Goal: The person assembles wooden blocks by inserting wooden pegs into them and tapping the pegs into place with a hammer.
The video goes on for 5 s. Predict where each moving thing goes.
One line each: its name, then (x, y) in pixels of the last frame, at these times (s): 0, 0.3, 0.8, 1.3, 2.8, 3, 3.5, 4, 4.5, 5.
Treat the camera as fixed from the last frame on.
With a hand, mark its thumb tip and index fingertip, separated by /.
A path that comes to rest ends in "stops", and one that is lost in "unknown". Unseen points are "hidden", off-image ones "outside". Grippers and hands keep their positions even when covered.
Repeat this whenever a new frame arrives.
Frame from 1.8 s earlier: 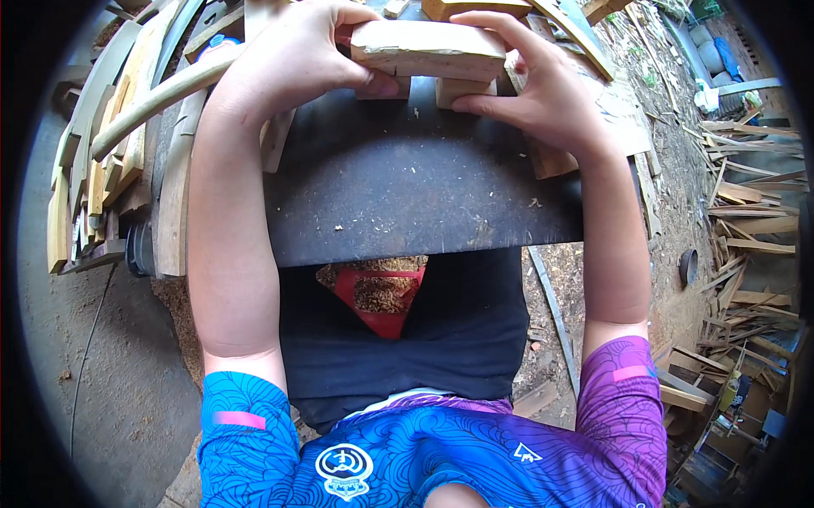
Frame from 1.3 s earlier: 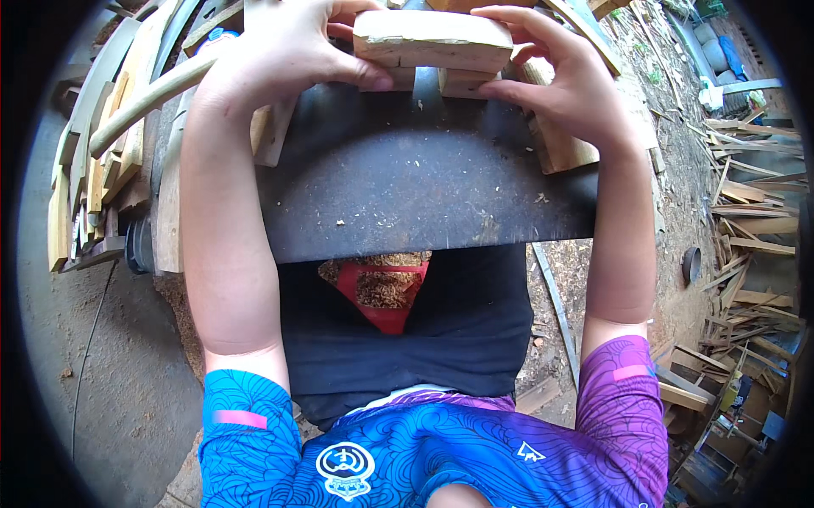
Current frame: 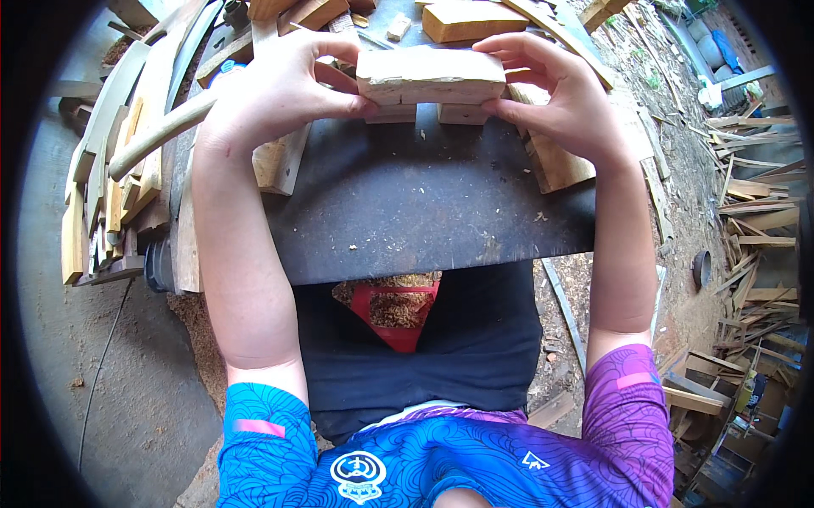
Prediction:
long pale cracked wooden block: (430, 76) (431, 76) (431, 77) (439, 86) (458, 116) (452, 114) (444, 122) (444, 123) (453, 124) (452, 123)
small wooden cube: (392, 113) (393, 113) (392, 115) (409, 128) hidden hidden hidden hidden hidden (412, 130)
small wooden cube: (463, 113) (463, 113) (462, 114) (473, 114) (445, 81) (440, 79) (443, 82) (445, 85) stops
left hand: (355, 108)/(359, 72) (347, 107)/(356, 70) (355, 110)/(361, 70) (371, 135)/(375, 80) (414, 160)/(435, 82) (415, 162)/(436, 87) (405, 155)/(429, 117) (400, 155)/(421, 123) (399, 158)/(425, 116) (444, 196)/(417, 125)
right hand: (492, 105)/(477, 52) (491, 107)/(475, 55) (492, 105)/(475, 56) (504, 104)/(477, 48) (485, 125)/(473, 49) (485, 159)/(460, 35) (476, 149)/(453, 53) (476, 145)/(454, 48) (473, 139)/(470, 67) (469, 140)/(473, 74)

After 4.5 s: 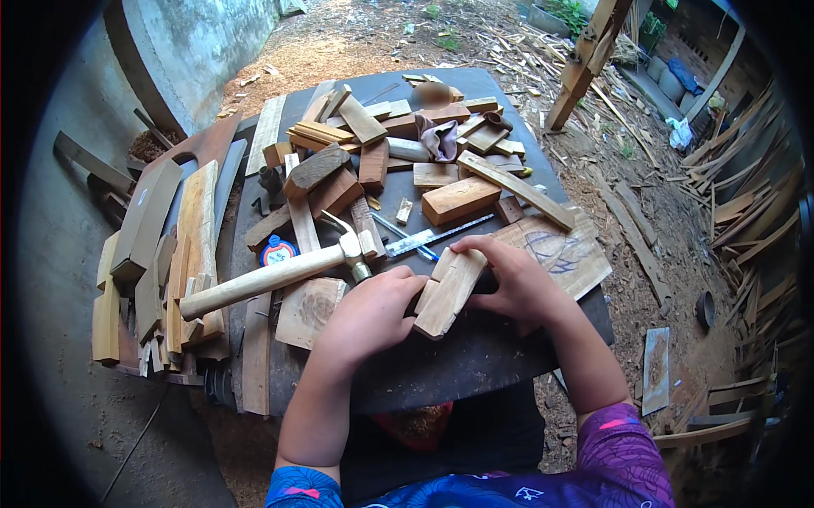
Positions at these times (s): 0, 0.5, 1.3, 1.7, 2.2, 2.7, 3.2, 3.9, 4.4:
long pale cracked wooden block: (450, 292) (449, 294) (462, 284) (469, 280) (479, 273) (481, 268) (465, 245) (481, 218) (426, 333)
square wooden board: (151, 295) (151, 295) (151, 295) (151, 295) (151, 295) (151, 295) (151, 295) (136, 291) (316, 343)
small wooden cube: (444, 264) (445, 265) (447, 263) (450, 262) (453, 261) hidden hidden (460, 294) (460, 294)
left hand: (413, 320)/(430, 286) (448, 350)/(424, 294) (450, 331)/(431, 290) (454, 328)/(428, 295) (465, 322)/(439, 293) (465, 320)/(443, 288) (180, 308)/(167, 298) (131, 304)/(129, 298) (238, 339)/(263, 318)
right hand: (466, 301)/(459, 248) (462, 302)/(461, 252) (468, 301)/(459, 242) (480, 295)/(463, 245) (488, 289)/(472, 240) (489, 283)/(472, 237) (472, 269)/(481, 231) (500, 235)/(469, 229) (439, 342)/(460, 312)

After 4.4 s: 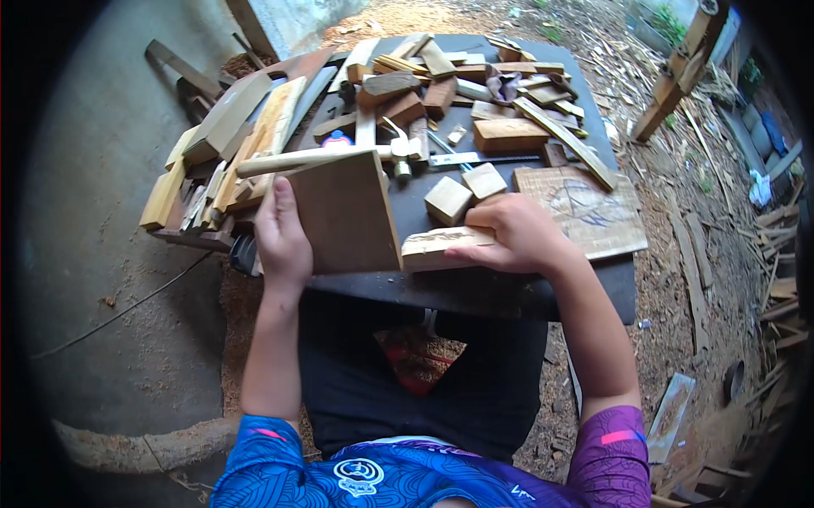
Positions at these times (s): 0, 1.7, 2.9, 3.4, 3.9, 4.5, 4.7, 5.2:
square wooden board: (341, 213) (458, 160) (450, 168) (449, 168) (449, 168) (450, 171) (449, 171) (460, 169)
small wooden cube: (448, 199) (430, 209) (432, 212) (432, 213) (432, 214) (448, 218) (449, 217) (461, 211)
small wooden cube: (483, 182) (483, 182) (483, 209) (475, 209) (472, 207) (479, 202) (477, 202) (488, 189)
left hand: (275, 182)/(305, 183) (432, 214)/(412, 157) (426, 209)/(422, 185) (431, 213)/(424, 189) (429, 211)/(422, 186) (435, 224)/(430, 195) (436, 222)/(434, 195) (446, 221)/(454, 195)
right hand: (455, 254)/(486, 237) (496, 171)/(493, 157) (481, 217)/(484, 165) (486, 212)/(484, 173) (486, 210)/(487, 174) (500, 196)/(492, 176) (504, 194)/(496, 176) (522, 185)/(512, 170)

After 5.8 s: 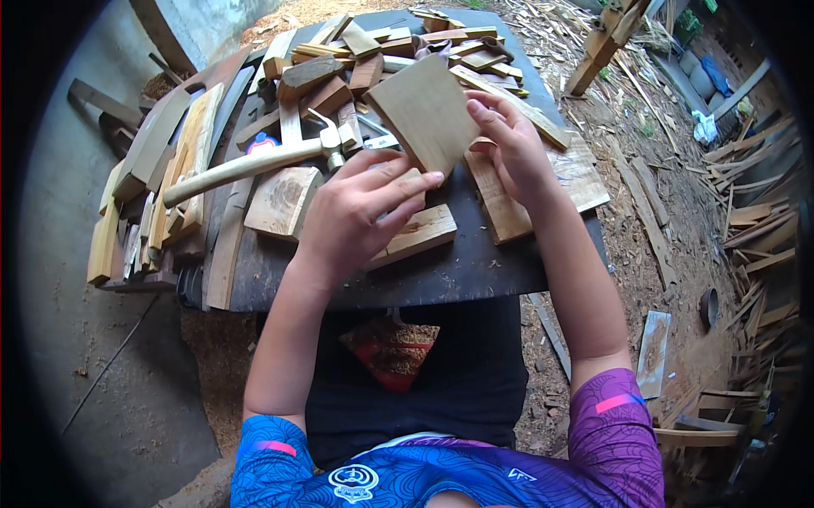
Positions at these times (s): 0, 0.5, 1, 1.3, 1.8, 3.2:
square wooden board: (426, 114) (456, 114) (473, 95) (535, 118) (523, 273) (434, 264)
small wooden cube: (408, 195) (408, 195) (425, 137) (500, 168) (463, 268) hidden
left hand: (414, 205)/(436, 172) (398, 218)/(396, 155) (432, 160)/(412, 116) (507, 193)/(482, 140) (461, 290)/(452, 242) (384, 285)/(371, 201)
right hand: (468, 106)/(462, 104) (494, 105)/(473, 103) (511, 110)/(489, 106) (564, 143)/(547, 143) (559, 281)/(541, 246) (461, 273)/(483, 228)

